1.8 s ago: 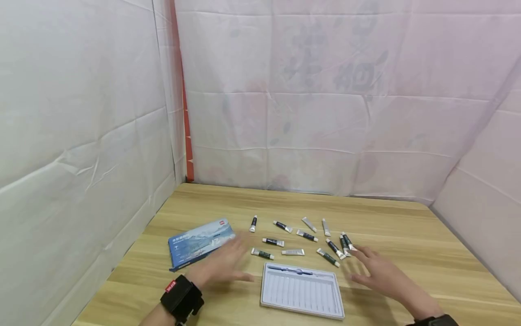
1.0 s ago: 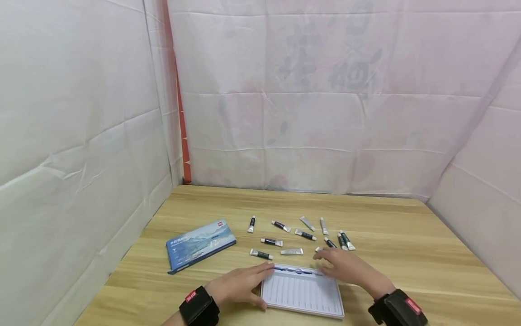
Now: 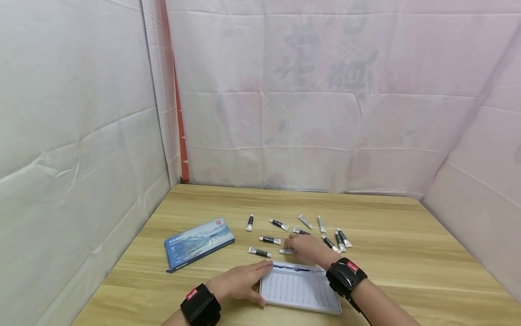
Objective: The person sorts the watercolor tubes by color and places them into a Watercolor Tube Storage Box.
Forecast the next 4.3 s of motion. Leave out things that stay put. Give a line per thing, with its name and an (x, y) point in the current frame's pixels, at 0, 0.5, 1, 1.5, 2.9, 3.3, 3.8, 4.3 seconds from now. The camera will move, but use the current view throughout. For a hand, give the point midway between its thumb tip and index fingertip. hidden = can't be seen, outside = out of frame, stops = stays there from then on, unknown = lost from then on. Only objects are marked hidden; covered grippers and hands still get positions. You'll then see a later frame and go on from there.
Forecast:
silver-white watercolor tube: (289, 251) (298, 256) (313, 268) (319, 288) (328, 291) stops
right hand: (297, 255) (307, 259) (321, 271) (332, 289) (335, 299) (333, 301) (333, 301) (334, 229)

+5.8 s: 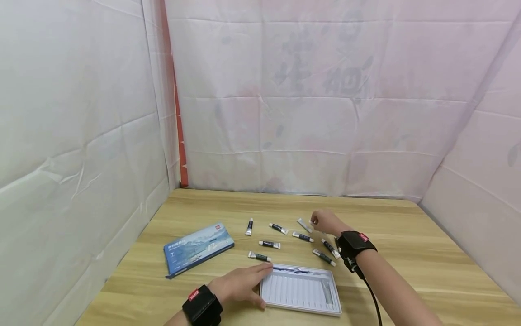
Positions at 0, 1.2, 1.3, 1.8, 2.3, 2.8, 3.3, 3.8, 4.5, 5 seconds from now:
silver-white watercolor tube: (314, 223) (305, 248) (305, 252) (309, 274) (313, 286) (315, 288) (319, 296) (322, 295) stops
right hand: (322, 228) (311, 254) (311, 258) (316, 280) (318, 294) (322, 297) (327, 303) (330, 307) (323, 261) (316, 231)

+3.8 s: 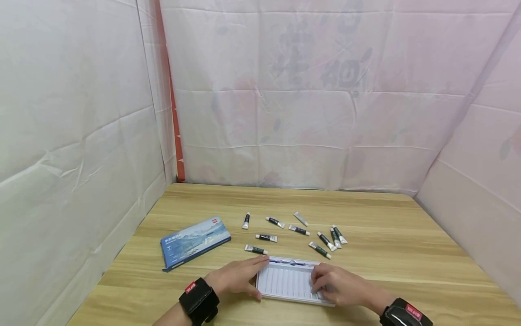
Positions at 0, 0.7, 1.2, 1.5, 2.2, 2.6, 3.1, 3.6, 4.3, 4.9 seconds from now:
silver-white watercolor tube: (300, 218) (300, 218) (300, 218) (302, 220) (301, 223) (303, 222) (305, 225) (305, 244) (310, 262) (306, 281)
right hand: (325, 299) (319, 254) (313, 225) (311, 226) (308, 225) (310, 224) (310, 229) (310, 248) (313, 267) (311, 289)

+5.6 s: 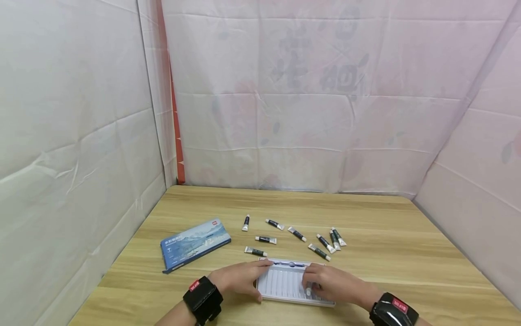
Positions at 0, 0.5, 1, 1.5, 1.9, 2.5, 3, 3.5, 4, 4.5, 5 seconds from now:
dark green watercolor tube: (319, 252) (319, 252) (319, 252) (319, 252) (319, 252) (319, 252) (319, 252) (318, 249) (314, 247) (310, 256) (306, 270)
right hand: (318, 296) (319, 298) (320, 299) (319, 299) (320, 299) (324, 275) (331, 258) (324, 256) (321, 254) (317, 263) (312, 276)

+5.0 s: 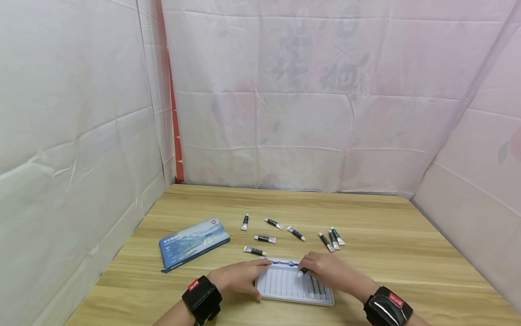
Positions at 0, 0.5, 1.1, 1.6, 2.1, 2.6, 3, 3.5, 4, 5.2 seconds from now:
dark green watercolor tube: (305, 270) (299, 277) (301, 285) stops
right hand: (311, 275) (303, 284) (308, 291) (313, 293) (313, 294) (312, 295) (312, 295) (313, 292) (340, 233) (346, 232)

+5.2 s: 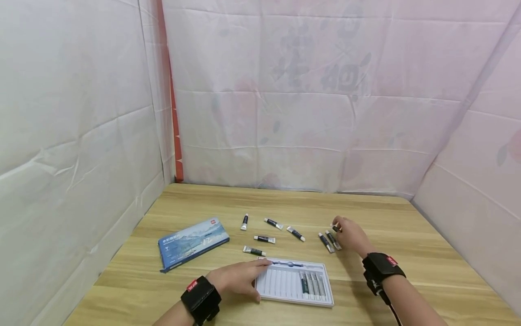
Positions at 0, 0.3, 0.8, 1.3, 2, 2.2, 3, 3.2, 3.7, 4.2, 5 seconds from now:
dark green watercolor tube: (339, 229) (339, 229) (331, 233) (321, 246) (303, 267) (300, 274) (294, 281) (296, 281) (300, 287) stops
right hand: (346, 232) (346, 231) (338, 235) (328, 249) (308, 273) (303, 279) (300, 289) (301, 290) (307, 296) (306, 301) (327, 239)

